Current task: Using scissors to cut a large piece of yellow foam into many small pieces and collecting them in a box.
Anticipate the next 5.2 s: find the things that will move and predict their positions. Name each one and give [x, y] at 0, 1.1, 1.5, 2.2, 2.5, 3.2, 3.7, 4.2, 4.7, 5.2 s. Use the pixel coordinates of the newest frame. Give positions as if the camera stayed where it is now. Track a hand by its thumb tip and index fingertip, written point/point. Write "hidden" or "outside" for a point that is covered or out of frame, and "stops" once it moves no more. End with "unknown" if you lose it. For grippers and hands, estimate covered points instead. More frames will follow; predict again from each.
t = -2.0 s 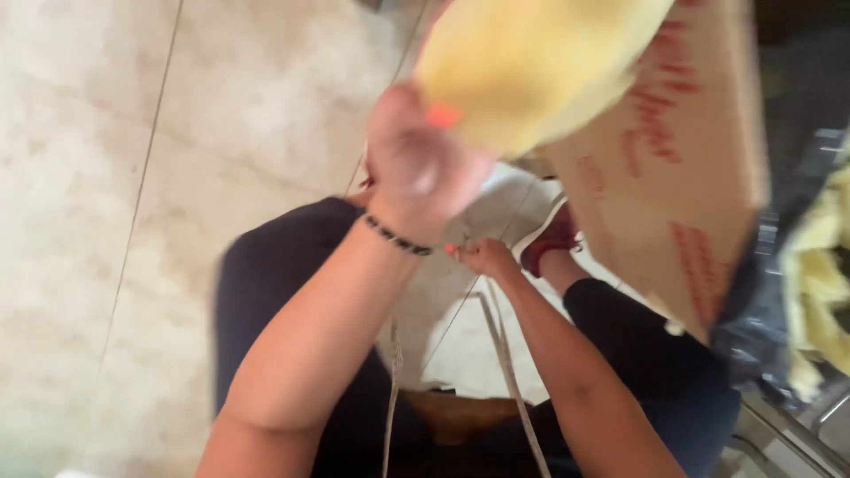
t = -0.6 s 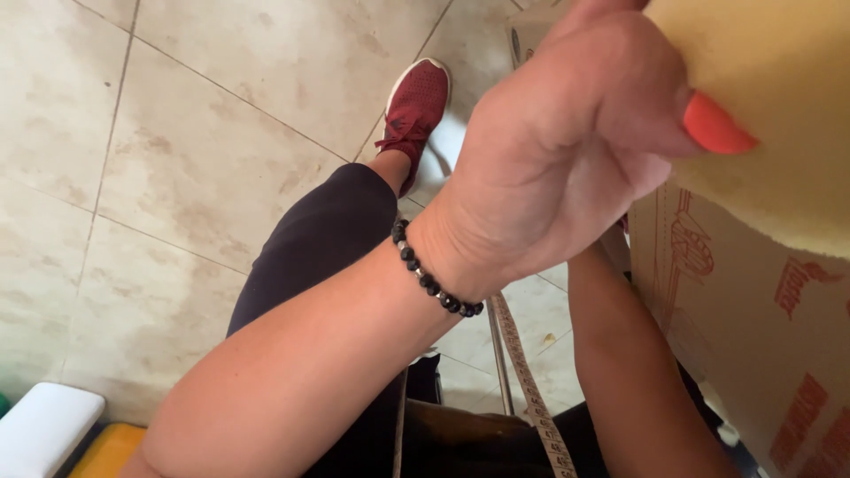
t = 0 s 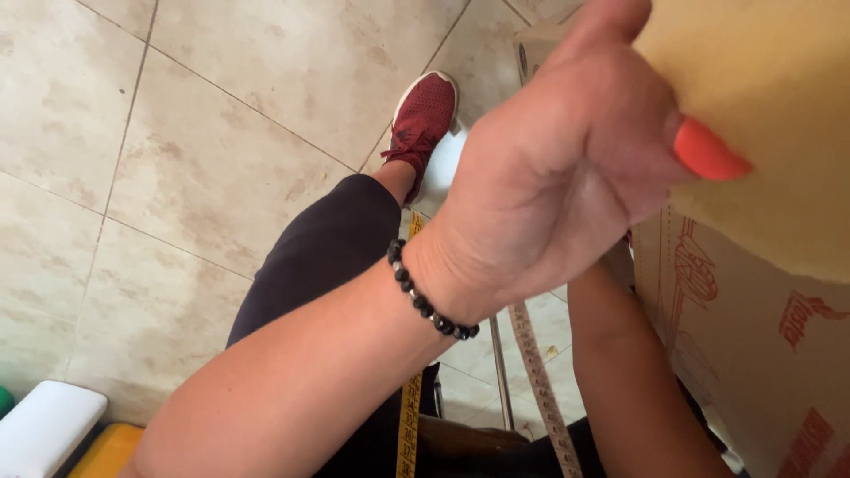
rounded yellow foam piece: [764, 133] [551, 374] outside outside outside outside outside outside outside outside
left hand: [648, 134]/[702, 42] [451, 424]/[535, 343] outside outside outside outside unknown
right hand: [498, 237]/[525, 234] outside outside outside outside outside outside outside outside outside

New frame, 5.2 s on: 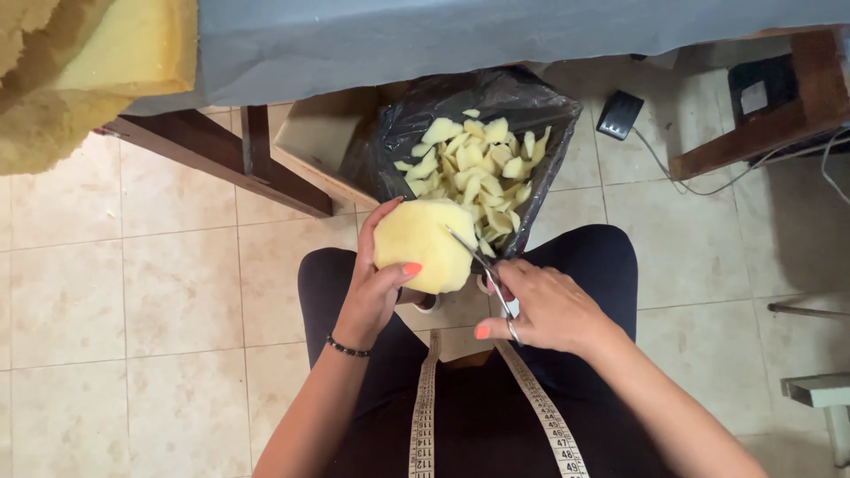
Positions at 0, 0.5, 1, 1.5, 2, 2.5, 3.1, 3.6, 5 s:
rounded yellow foam piece: [425, 244] [424, 232] [413, 227] [409, 210] [477, 221] [424, 241] [423, 235] [406, 232] [401, 230]
metal scissors: [489, 274] [482, 266] [482, 258] [521, 248] [546, 208] [505, 241] [479, 263] [485, 248] [493, 261]
left hand: [412, 271]/[392, 202] [413, 244]/[398, 191] [395, 226]/[382, 188] [428, 247]/[360, 170] [485, 284]/[452, 246] [419, 248]/[383, 198] [426, 240]/[393, 197] [408, 230]/[373, 192] [400, 228]/[374, 190]
right hand: [475, 332]/[498, 294] [466, 298]/[486, 309] [474, 291]/[483, 307] [519, 293]/[488, 282] [502, 234]/[505, 218] [503, 300]/[511, 264] [469, 302]/[490, 293] [478, 298]/[498, 294] [490, 316]/[490, 302]

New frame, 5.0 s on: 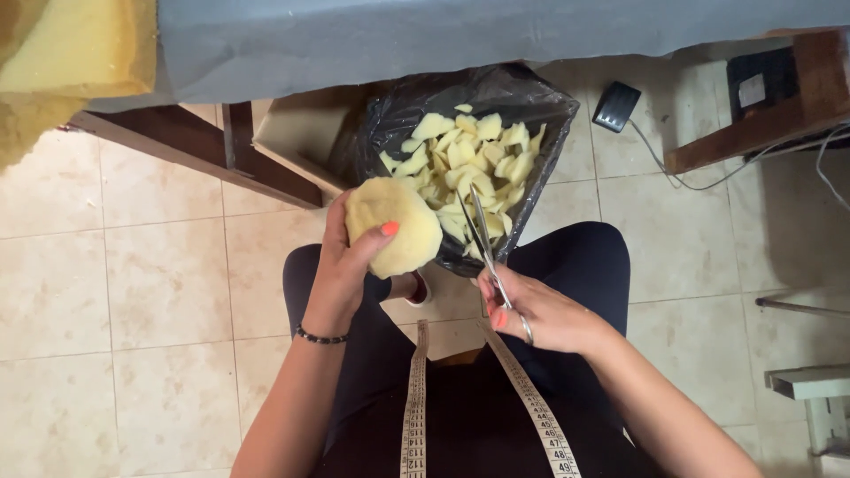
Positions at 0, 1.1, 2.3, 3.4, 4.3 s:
rounded yellow foam piece: [393, 227] [390, 220] [390, 224] [434, 256] [396, 223]
metal scissors: [487, 259] [490, 253] [494, 249] [520, 206] [463, 256]
left hand: [392, 226]/[365, 185] [396, 212]/[356, 189] [398, 229]/[351, 188] [423, 305]/[401, 210] [417, 244]/[361, 205]
right hand: [484, 317]/[484, 300] [508, 292]/[484, 298] [504, 300]/[484, 295] [485, 262]/[477, 224] [452, 296]/[480, 294]

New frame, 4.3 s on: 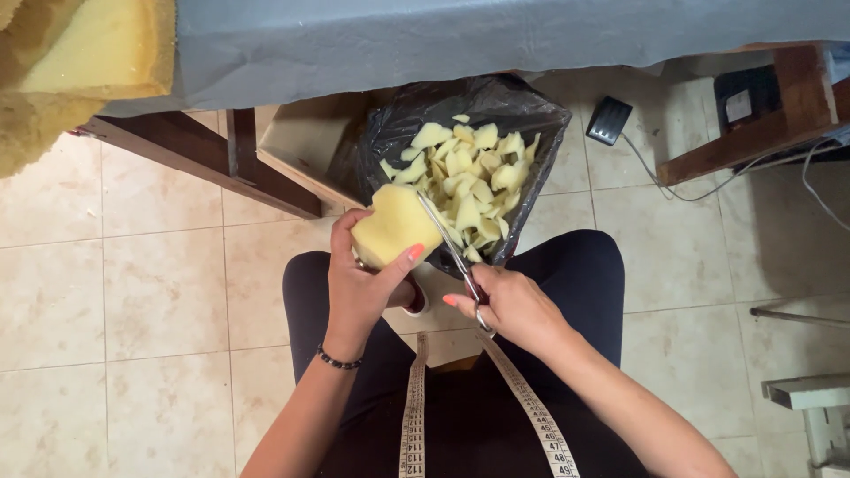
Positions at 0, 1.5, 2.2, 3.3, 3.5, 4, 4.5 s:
rounded yellow foam piece: [396, 228] [414, 207] [409, 210] [404, 208] [405, 207] [417, 217] [400, 205]
metal scissors: [461, 263] [468, 245] [470, 251] [476, 250] [481, 259] [474, 252] [484, 251]
left hand: [416, 249]/[361, 211] [425, 224]/[382, 190] [416, 227]/[377, 190] [406, 237]/[372, 189] [398, 235]/[370, 187] [406, 252]/[385, 218] [398, 242]/[361, 199]
right hand: [449, 301]/[477, 300] [454, 274]/[474, 300] [459, 284]/[473, 305] [491, 277]/[485, 295] [488, 296]/[484, 306] [476, 282]/[471, 307] [478, 279]/[479, 293]

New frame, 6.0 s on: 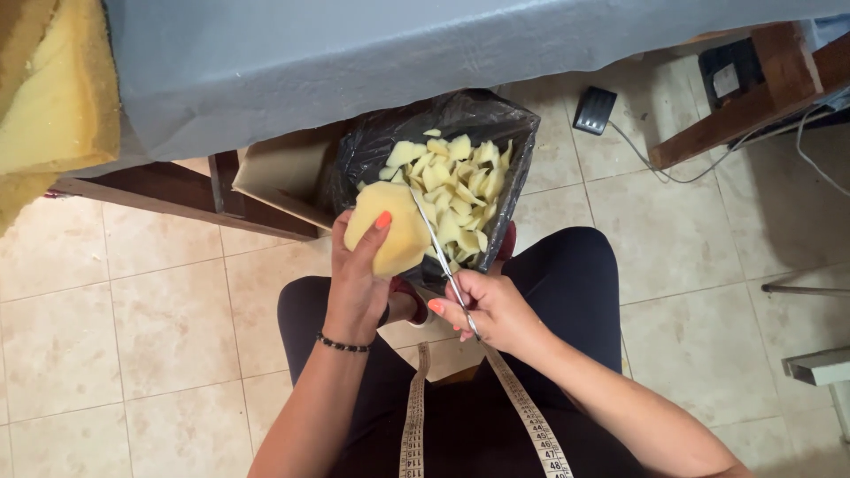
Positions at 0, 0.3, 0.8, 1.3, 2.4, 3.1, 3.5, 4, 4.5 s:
rounded yellow foam piece: [388, 227] [381, 227] [375, 227] [387, 239] [400, 236] [424, 234] [480, 249] [561, 201] [590, 222]
metal scissors: [444, 263] [447, 263] [467, 257] [475, 276] [472, 253] [554, 254] [559, 228] [657, 220] [670, 241]
left hand: [383, 218]/[362, 213] [380, 216]/[347, 209] [375, 226]/[331, 210] [394, 239]/[351, 200] [410, 234]/[375, 202] [435, 249]/[405, 205] [486, 294]/[497, 289] [403, 192]/[411, 169] [308, 156]/[372, 134]
right hand: [433, 307]/[462, 314] [442, 303]/[456, 315] [466, 316]/[474, 311] [458, 339]/[485, 297] [470, 287]/[484, 296] [558, 322]/[521, 278] [500, 253]/[513, 245] [585, 211]/[596, 209] [621, 233]/[621, 226]

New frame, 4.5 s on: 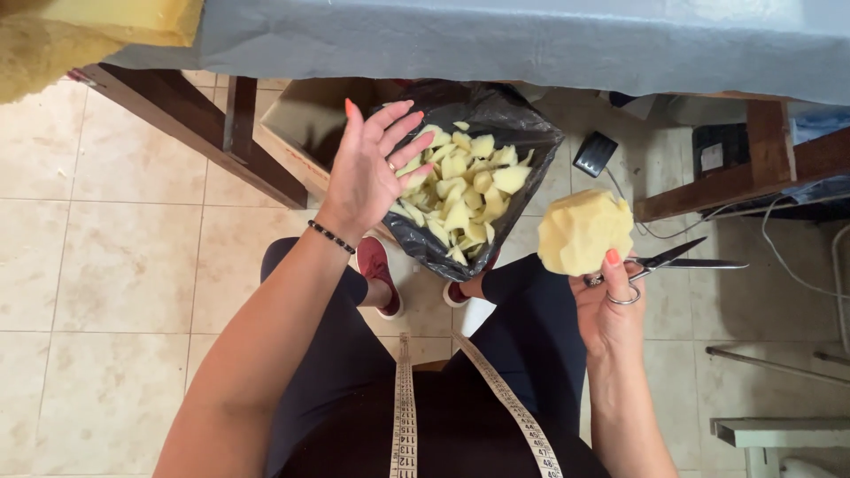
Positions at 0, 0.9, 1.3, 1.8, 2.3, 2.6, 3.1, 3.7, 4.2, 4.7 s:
rounded yellow foam piece: [586, 232] [555, 243] [552, 245] [549, 247] [554, 251] [561, 253] [593, 252] [576, 254] [568, 254] [567, 256]
metal scissors: [653, 263] [636, 262] [637, 261] [634, 263] [639, 267] [645, 271] [676, 278] [654, 277] [648, 276] [646, 277]
left hand: [347, 100]/[408, 100] [406, 132]/[425, 153] [337, 157]/[379, 178] [375, 208]/[376, 185] [412, 176]/[422, 170] [422, 178]/[430, 159] [474, 167]/[469, 174] [450, 180]/[440, 179] [447, 166]/[443, 176] [439, 159]/[446, 155]
right hand: [612, 247]/[613, 242] [580, 259]/[589, 249] [576, 261]/[588, 251] [573, 261]/[586, 250] [579, 266]/[590, 256] [585, 270]/[598, 260] [618, 269]/[624, 257] [601, 272]/[609, 260] [592, 271]/[601, 261] [593, 271]/[600, 261]

